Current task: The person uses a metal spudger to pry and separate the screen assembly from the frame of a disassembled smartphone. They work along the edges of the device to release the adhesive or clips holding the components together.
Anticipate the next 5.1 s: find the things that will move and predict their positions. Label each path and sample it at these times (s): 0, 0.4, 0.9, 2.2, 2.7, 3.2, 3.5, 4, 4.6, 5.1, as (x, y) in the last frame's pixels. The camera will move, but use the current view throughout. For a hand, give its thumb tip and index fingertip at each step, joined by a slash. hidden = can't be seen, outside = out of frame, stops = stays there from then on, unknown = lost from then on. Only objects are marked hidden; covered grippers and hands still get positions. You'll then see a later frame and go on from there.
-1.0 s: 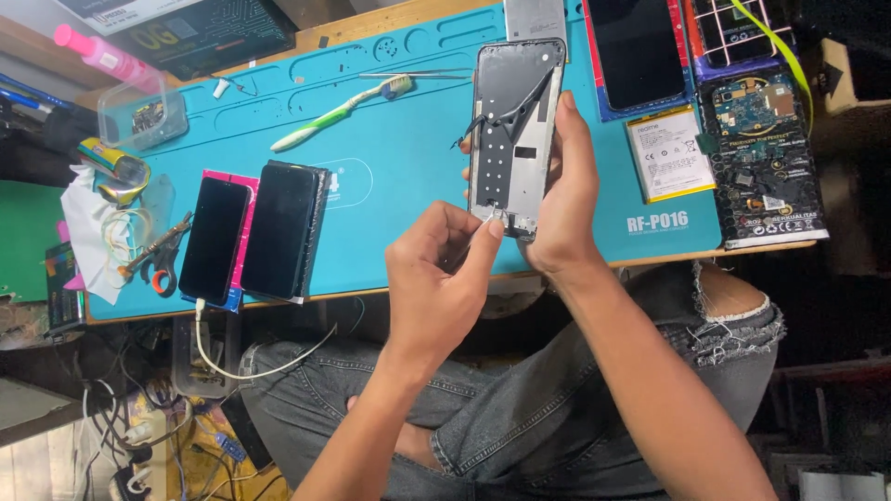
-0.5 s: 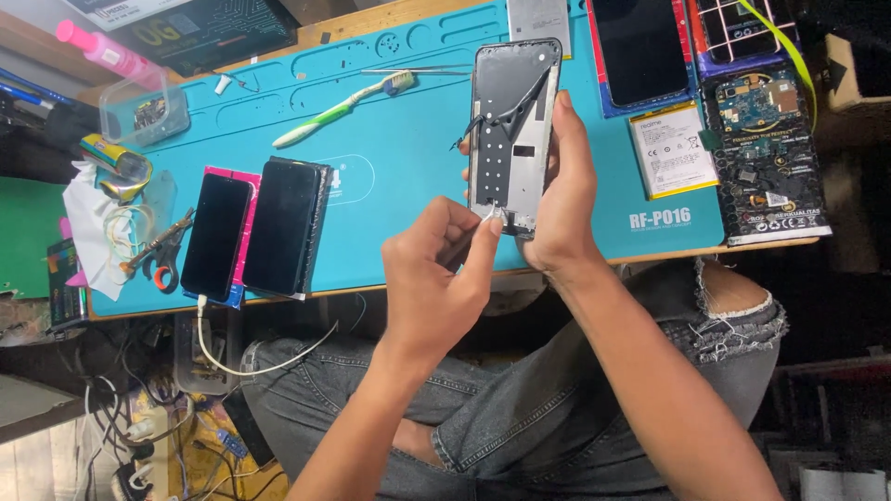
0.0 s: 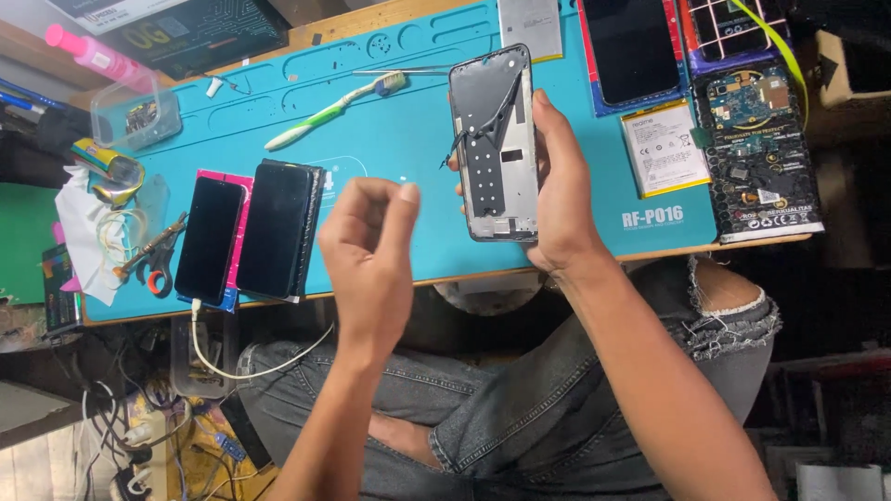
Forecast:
disassembled smartphone frame: (496, 143) (492, 138) (479, 136) (481, 143) (484, 141) (494, 139) (494, 139) (503, 138) (499, 141) (488, 144)
curved metal tweezers: (390, 199) (450, 203) (454, 203) (432, 204) (427, 199) (449, 225) (450, 225) (452, 223) (413, 217) (448, 197)
black perforated adhesive film piece: (483, 178) (479, 170) (469, 161) (465, 165) (468, 163) (481, 167) (480, 167) (485, 167) (487, 170) (473, 171)
left hand: (409, 187)/(407, 215) (493, 213)/(478, 212) (475, 206)/(470, 218) (455, 204)/(452, 215) (457, 198)/(453, 207) (454, 227)/(449, 239) (460, 224)/(448, 239) (464, 222)/(469, 234) (449, 210)/(441, 233) (465, 209)/(456, 216)
right hand: (537, 96)/(457, 128) (539, 94)/(464, 120) (520, 94)/(450, 131) (522, 106)/(453, 137) (522, 97)/(452, 122) (537, 88)/(450, 100) (536, 89)/(453, 109) (550, 92)/(470, 118) (537, 87)/(456, 98) (525, 94)/(451, 119)

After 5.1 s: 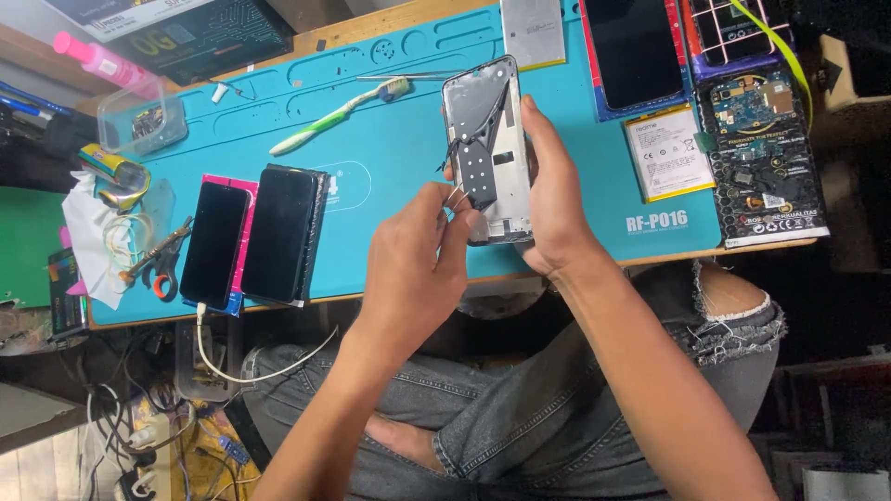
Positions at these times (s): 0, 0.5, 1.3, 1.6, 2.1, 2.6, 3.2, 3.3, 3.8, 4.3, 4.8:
disassembled smartphone frame: (489, 150) (489, 160) (473, 157) (468, 157) (465, 160) (462, 166) (453, 208) (460, 191) (565, 123) (555, 129) (581, 133)
curved metal tweezers: (450, 203) (433, 206) (434, 190) (431, 186) (419, 174) (405, 161) (184, 85) (260, 154) (345, 201) (349, 270) (427, 328)
black perforated adhesive film piece: (475, 177) (475, 182) (459, 172) (454, 169) (450, 171) (444, 169) (262, 100) (318, 137) (396, 197) (397, 254) (459, 323)
left hand: (466, 215)/(458, 222) (459, 221)/(462, 216) (456, 203)/(449, 203) (450, 194)/(443, 189) (436, 181)/(433, 179) (422, 162)/(421, 164) (238, 98)/(238, 123) (289, 130)/(280, 153) (368, 195)/(381, 197) (368, 260)/(382, 303) (440, 329)/(451, 316)
right hand: (526, 101)/(452, 126) (518, 105)/(449, 144) (487, 105)/(469, 112) (485, 106)/(467, 115) (481, 109)/(463, 120) (469, 114)/(453, 126) (467, 156)/(411, 210) (483, 135)/(418, 185) (620, 76)/(530, 88) (612, 81)/(526, 92) (646, 97)/(549, 105)

